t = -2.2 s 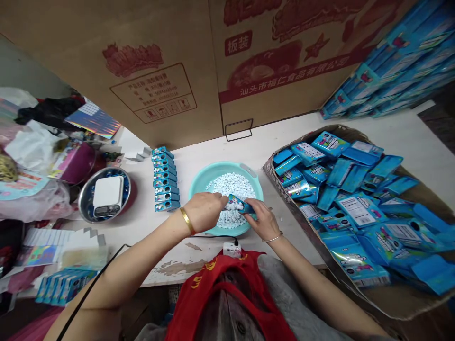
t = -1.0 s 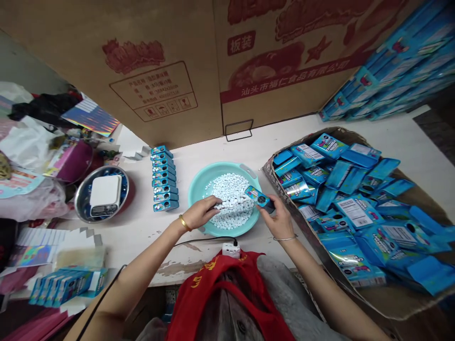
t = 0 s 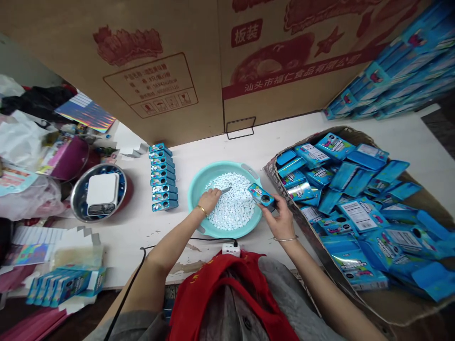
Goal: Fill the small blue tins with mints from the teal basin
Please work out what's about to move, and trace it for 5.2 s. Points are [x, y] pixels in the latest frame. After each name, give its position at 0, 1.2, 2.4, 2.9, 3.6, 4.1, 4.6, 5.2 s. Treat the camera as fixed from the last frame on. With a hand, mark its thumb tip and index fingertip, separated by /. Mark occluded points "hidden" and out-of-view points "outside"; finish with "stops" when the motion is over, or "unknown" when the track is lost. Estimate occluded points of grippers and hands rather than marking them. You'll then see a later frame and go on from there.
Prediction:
metal scoop: [224, 190] [240, 208] [232, 208] [240, 213] [217, 210] [160, 216] [171, 207] [228, 200]
small blue tin: [261, 195] [241, 206] [252, 200] [239, 206] [220, 216] [164, 222] [164, 212] [164, 212]
small blue tin: [338, 225] [338, 225] [338, 225] [338, 225] [338, 225] [331, 229] [306, 228] [274, 228]
left hand: [216, 196]/[220, 195] [222, 214]/[228, 210] [223, 216]/[226, 210] [224, 218]/[226, 219] [212, 225]/[212, 214] [159, 229]/[158, 221] [172, 220]/[170, 211] [223, 206]/[229, 203]
right hand: [260, 207]/[268, 196] [244, 215]/[244, 203] [256, 213]/[260, 200] [245, 218]/[245, 205] [251, 215]/[252, 200] [333, 217]/[344, 221] unknown

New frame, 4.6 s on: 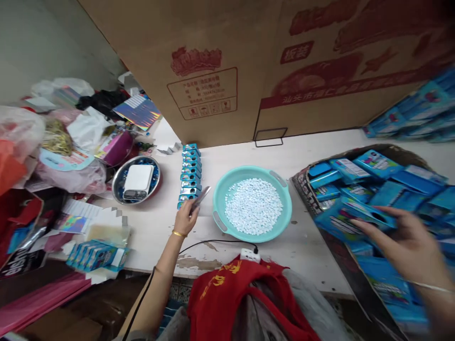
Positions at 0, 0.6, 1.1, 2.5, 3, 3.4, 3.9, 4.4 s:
metal scoop: [200, 198] [253, 202] [259, 212] [256, 204] [256, 211] [269, 202] [249, 188] [254, 214]
small blue tin: [339, 243] [303, 235] [310, 219] [298, 202] [294, 205] [272, 203] [292, 198] [300, 200]
left hand: [200, 209]/[199, 201] [246, 207]/[252, 206] [253, 219]/[256, 211] [249, 206]/[252, 207] [245, 215]/[250, 211] [256, 204]/[257, 207] [241, 189]/[243, 190] [243, 219]/[252, 218]

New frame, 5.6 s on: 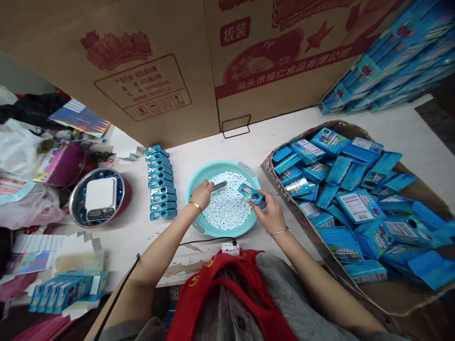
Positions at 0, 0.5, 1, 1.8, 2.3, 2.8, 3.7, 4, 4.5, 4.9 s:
metal scoop: [218, 186] [232, 212] [232, 204] [230, 217] [145, 236] [158, 222] [230, 199] [234, 211] [232, 204] [233, 202]
small blue tin: [251, 195] [259, 196] [245, 206] [239, 234] [160, 245] [158, 233] [161, 227] stops
small blue tin: [341, 244] [341, 244] [341, 244] [341, 244] [351, 247] [333, 218] [266, 197] [264, 198] [246, 201] [242, 202]
left hand: [209, 191]/[214, 189] [223, 220]/[232, 217] [213, 214]/[222, 210] [225, 230]/[226, 218] [157, 243]/[152, 234] [159, 234]/[154, 223] [223, 206]/[232, 202] [225, 220]/[233, 214] [216, 210]/[225, 207] [227, 207]/[230, 204]
right hand: [250, 203]/[256, 192] [258, 203]/[266, 193] [245, 211]/[247, 200] [225, 230]/[227, 213] [340, 242]/[342, 227] [343, 221]/[340, 213] [268, 203]/[271, 194] [265, 204]/[270, 192] [253, 209]/[251, 199] [247, 209]/[245, 201]

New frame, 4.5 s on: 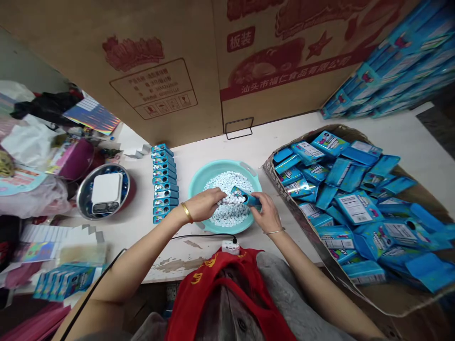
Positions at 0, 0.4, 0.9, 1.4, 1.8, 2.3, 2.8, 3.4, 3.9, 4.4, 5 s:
metal scoop: [232, 199] [233, 196] [226, 191] [232, 208] [232, 198] [220, 183] [233, 208] [234, 198] [225, 185] [235, 210] [234, 198]
small blue tin: [245, 197] [241, 198] [252, 188] [258, 190] [243, 197] [247, 194] [254, 188] [244, 199] [251, 191] [256, 189] [245, 197]
left hand: [216, 204]/[225, 202] [227, 200]/[230, 198] [219, 199]/[225, 195] [222, 216]/[229, 209] [218, 203]/[227, 201] [210, 191]/[218, 187] [224, 218]/[232, 213] [220, 203]/[229, 200] [214, 190]/[221, 187] [225, 218]/[232, 213] [221, 205]/[230, 200]
right hand: [252, 206]/[250, 196] [246, 206]/[245, 197] [253, 199]/[260, 192] [258, 201]/[266, 193] [251, 206]/[248, 197] [252, 203]/[253, 193] [254, 198]/[261, 192] [251, 208]/[249, 198] [253, 202]/[257, 193] [254, 199]/[262, 193] [252, 206]/[251, 196]

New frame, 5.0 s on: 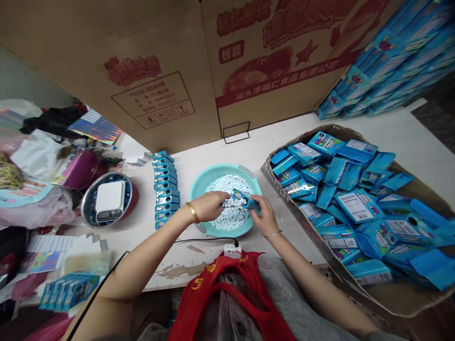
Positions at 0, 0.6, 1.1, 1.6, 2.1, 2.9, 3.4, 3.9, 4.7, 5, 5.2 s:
metal scoop: [234, 201] [216, 186] [239, 210] [238, 204] [214, 227] [213, 206] [213, 198] [228, 197] [233, 210] [239, 209] [234, 206]
small blue tin: [245, 200] [242, 200] [263, 198] [244, 203] [215, 233] [166, 233] stops
small blue tin: [398, 228] [398, 228] [398, 228] [398, 228] [398, 228] [418, 215] [403, 224] [276, 258] [274, 226] [276, 213] [273, 207]
left hand: [221, 208]/[230, 203] [212, 198]/[211, 194] [232, 219]/[235, 213] [226, 210]/[228, 209] [213, 240]/[211, 225] unknown
right hand: [252, 208]/[250, 199] [245, 211]/[249, 202] [263, 209]/[270, 201] [251, 213]/[250, 203] [220, 240]/[219, 226] [401, 215]/[425, 208] [390, 210]/[406, 203] [278, 250]/[265, 242] [280, 223]/[280, 214] [277, 219]/[280, 208] [273, 216]/[276, 204]

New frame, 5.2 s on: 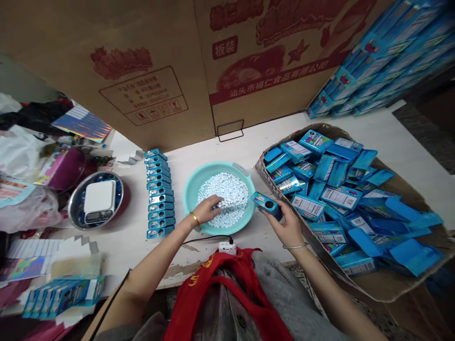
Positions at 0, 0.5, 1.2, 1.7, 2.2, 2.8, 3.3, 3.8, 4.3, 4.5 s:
metal scoop: [228, 205] [231, 197] [223, 196] [229, 210] [231, 200] [226, 192] [230, 212] [229, 199] [217, 182] [222, 189]
small blue tin: [266, 205] [242, 201] [254, 190] [256, 193] [236, 198] [250, 186] [252, 189] [238, 195] [242, 188] [246, 186]
left hand: [220, 210]/[225, 202] [219, 202]/[224, 198] [213, 203]/[220, 201] [219, 219]/[224, 211] [216, 207]/[223, 206] [216, 198]/[221, 195] [218, 223]/[225, 218] [215, 207]/[225, 203] [205, 193]/[214, 188] [212, 195]/[218, 192]
right hand: [266, 213]/[269, 202] [245, 208]/[241, 196] [259, 203]/[263, 192] [260, 203]/[264, 193] [241, 208]/[239, 196] [255, 199]/[261, 189] [257, 202]/[264, 192] [246, 207]/[243, 195] [245, 202]/[249, 191] [250, 197]/[256, 189]

